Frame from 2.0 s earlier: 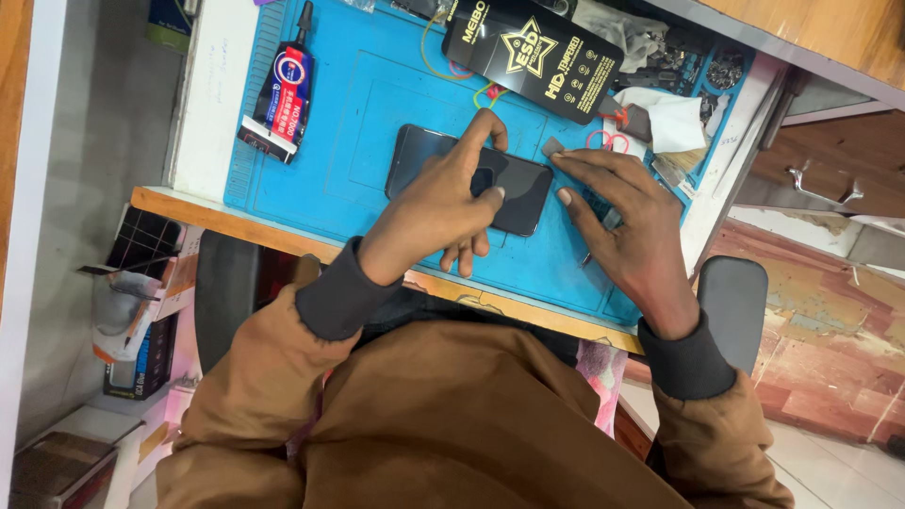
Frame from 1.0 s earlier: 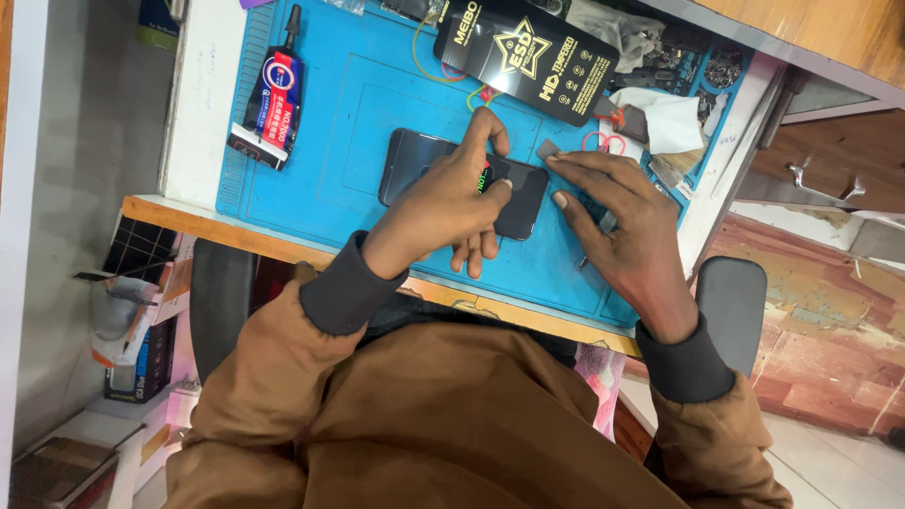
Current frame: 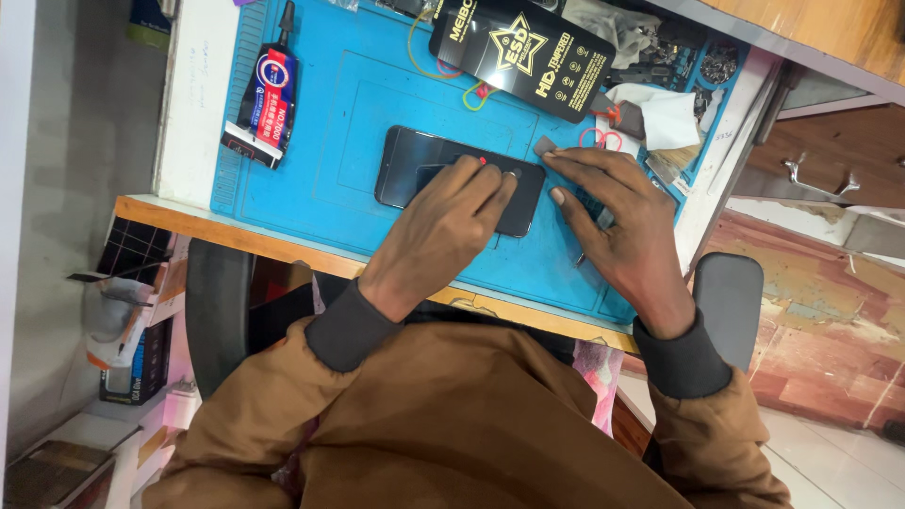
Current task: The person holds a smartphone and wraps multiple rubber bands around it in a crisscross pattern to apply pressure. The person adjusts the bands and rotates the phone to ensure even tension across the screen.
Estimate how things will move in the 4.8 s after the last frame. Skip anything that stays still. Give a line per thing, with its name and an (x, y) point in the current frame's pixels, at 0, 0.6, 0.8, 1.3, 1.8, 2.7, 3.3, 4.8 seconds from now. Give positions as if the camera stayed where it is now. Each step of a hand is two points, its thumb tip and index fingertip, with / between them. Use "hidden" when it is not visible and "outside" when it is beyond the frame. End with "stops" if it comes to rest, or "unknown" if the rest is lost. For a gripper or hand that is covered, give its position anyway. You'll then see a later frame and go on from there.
black smartphone: (460, 181) (459, 180) (459, 179) (461, 179) (459, 179) (455, 189) (400, 159) (425, 208)
small white cleaning cloth: (669, 120) (669, 120) (669, 120) (669, 120) (669, 120) (669, 120) hidden (477, 211)
left hand: (486, 206)/(504, 171) (480, 201)/(501, 173) (476, 203)/(486, 192) (490, 195)/(510, 167) (487, 198)/(509, 170) (413, 228)/(382, 119) (344, 117)/(452, 119) (349, 147)/(448, 85)
right hand: (554, 197)/(549, 157) (556, 198)/(551, 158) (556, 198)/(551, 158) (554, 198)/(549, 159) (556, 202)/(549, 162) (512, 246)/(543, 171) (613, 136)/(619, 107) (480, 199)/(491, 185)

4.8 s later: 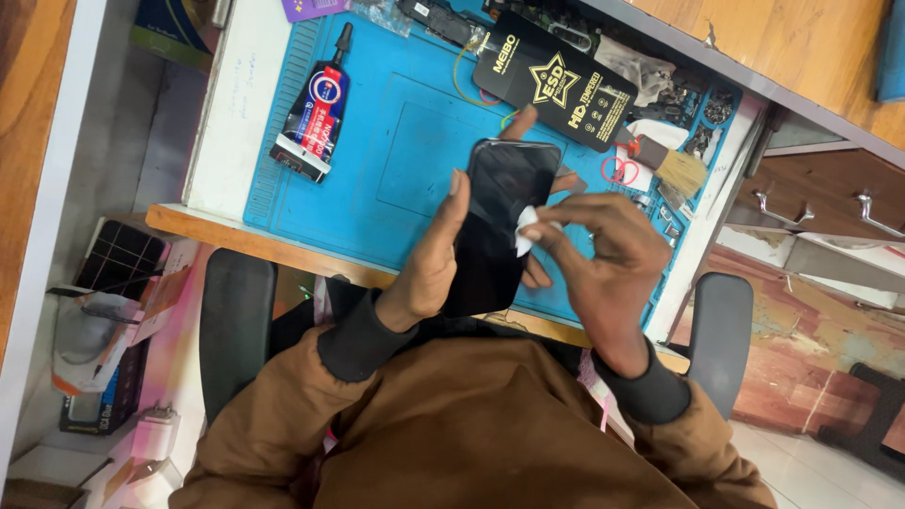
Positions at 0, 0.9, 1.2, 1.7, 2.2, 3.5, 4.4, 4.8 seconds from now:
black smartphone: (499, 226) (488, 223) (474, 209) (469, 203) (476, 206) (474, 206) (522, 258) (517, 260)
small white cleaning cloth: (526, 230) (477, 181) (453, 281) (480, 255) (507, 213) (584, 263) stops
red rubber band: (612, 170) (612, 170) (612, 170) (612, 170) (612, 170) (619, 186) (587, 214) (581, 205)
left hand: (446, 167)/(521, 117) (443, 152)/(507, 145) (407, 143)/(489, 102) (403, 140)/(480, 103) (416, 137)/(487, 103) (495, 180)/(482, 109) (542, 259)/(569, 191) (529, 260)/(564, 211)
right hand: (535, 220)/(547, 208) (469, 190)/(481, 176) (469, 270)/(463, 256) (477, 267)/(473, 252) (486, 222)/(500, 216) (631, 193)/(629, 185) (595, 221)/(596, 207) (587, 207)/(590, 206)

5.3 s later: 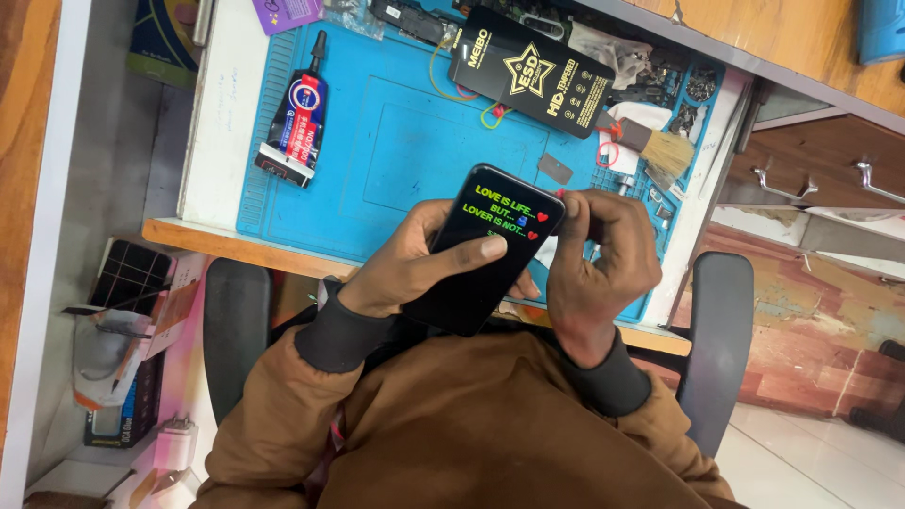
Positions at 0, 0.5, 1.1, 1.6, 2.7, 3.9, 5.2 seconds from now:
black smartphone: (484, 250) (470, 243) (476, 241) (467, 241) (547, 314) (427, 220) (470, 234)
red rubber band: (561, 194) (544, 178) (546, 175) (549, 209) (582, 304) (427, 220) (474, 234)
green rubber band: (616, 244) (616, 244) (616, 244) (616, 244) (616, 244) (616, 244) (546, 258)
left hand: (503, 243)/(531, 234) (480, 227)/(517, 219) (490, 233)/(522, 223) (470, 225)/(502, 201) (534, 347)/(576, 291) (397, 150)/(410, 190) (519, 265)/(521, 214)
right hand: (576, 190)/(576, 198) (563, 193)/(551, 194) (562, 178)/(563, 180) (538, 227)/(534, 175) (548, 386)/(531, 235) (457, 330)/(488, 229) (552, 257)/(557, 240)

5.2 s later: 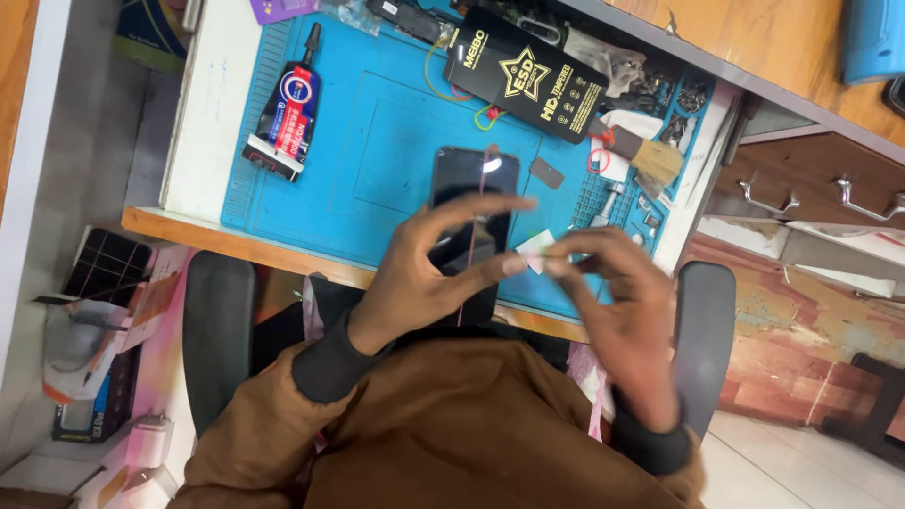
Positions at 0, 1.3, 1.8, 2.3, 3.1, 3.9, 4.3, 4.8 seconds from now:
black smartphone: (468, 233) (500, 282) (500, 286) (453, 246) (427, 224) (509, 293) (485, 247) (461, 220)
red rubber band: (472, 233) (521, 273) (519, 282) (460, 249) (430, 225) (514, 299) (490, 248) (460, 216)
green rubber band: (543, 259) (562, 277) (556, 280) (487, 253) (456, 218) (497, 281) (469, 235) (436, 194)
left hand: (516, 265)/(519, 214) (508, 309)/(531, 269) (511, 312)/(539, 262) (464, 210)/(489, 163) (382, 166)/(442, 162) (414, 174)/(492, 188) (474, 217)/(503, 170) (459, 209)/(424, 115)
right hand: (548, 258)/(554, 241) (522, 336)/(517, 206) (521, 338)/(513, 219) (509, 346)/(472, 312) (501, 293)/(496, 245) (572, 241)/(551, 245) (587, 173)/(599, 158) (604, 168)/(616, 164)

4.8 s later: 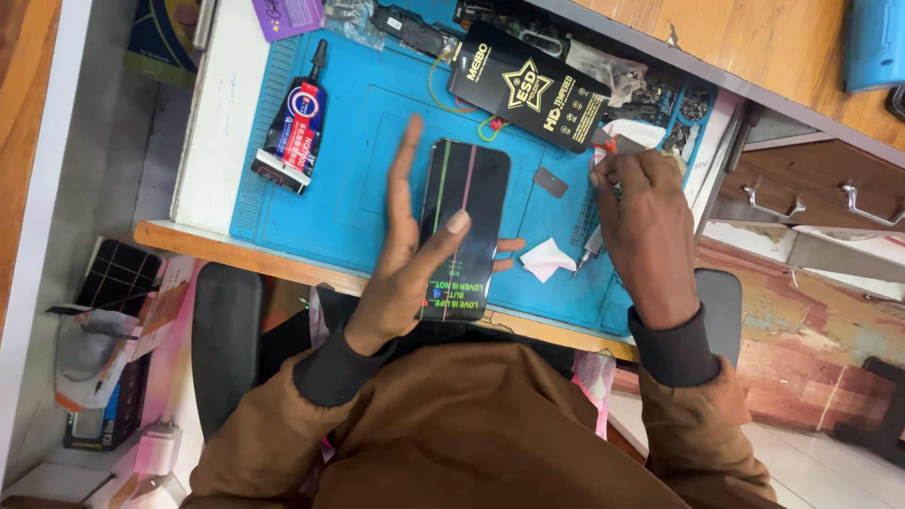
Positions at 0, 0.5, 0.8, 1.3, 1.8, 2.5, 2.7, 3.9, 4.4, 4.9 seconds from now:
black smartphone: (462, 230) (433, 200) (383, 168) (448, 227) (495, 291) (493, 313) (493, 313) (432, 225) (425, 218) (407, 222)
red rubber band: (461, 226) (435, 186) (381, 159) (446, 224) (497, 298) (500, 322) (500, 323) (431, 226) (426, 219) (408, 221)
green rubber band: (438, 205) (411, 184) (353, 168) (415, 215) (465, 299) (466, 323) (466, 323) (402, 224) (400, 221) (382, 230)
red rubber band: (597, 170) (486, 236) (507, 250) (617, 220) (543, 285) (542, 306) (541, 305) (458, 223) (451, 218) (428, 215)
left hand: (460, 220)/(426, 128) (495, 240)/(479, 235) (450, 216)/(429, 209) (461, 250)/(434, 151) (503, 345)/(526, 305) (502, 349)/(536, 285) (499, 351)/(538, 286) (428, 190)/(452, 180) (364, 184)/(401, 148) (316, 178)/(366, 128)
right hand: (602, 178)/(614, 174) (518, 254)/(504, 260) (618, 282)/(604, 280) (582, 311)/(594, 154) (519, 350)/(494, 203) (522, 386)/(494, 217) (521, 383)/(491, 218) (496, 290)/(496, 239) (449, 318)/(481, 247) (447, 318)/(475, 255)

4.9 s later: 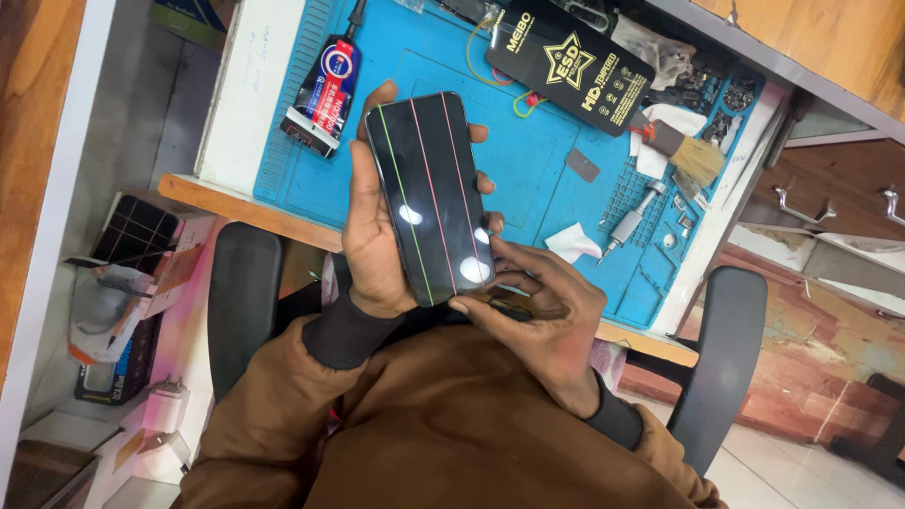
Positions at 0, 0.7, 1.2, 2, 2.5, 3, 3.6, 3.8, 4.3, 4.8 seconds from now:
left hand: (341, 146)/(395, 96) (335, 146)/(409, 110) (339, 143)/(416, 106) (353, 153)/(373, 109) (353, 152)/(386, 110) (354, 151)/(390, 110) (360, 151)/(387, 114) (360, 154)/(385, 117) (363, 152)/(388, 112) (360, 149)/(396, 109)
right hand: (463, 301)/(496, 238) (459, 304)/(491, 248) (461, 301)/(493, 244) (464, 297)/(499, 241) (461, 297)/(496, 242) (460, 300)/(496, 240) (449, 304)/(499, 243) (448, 303)/(498, 245) (445, 305)/(498, 246) (445, 311)/(497, 246)

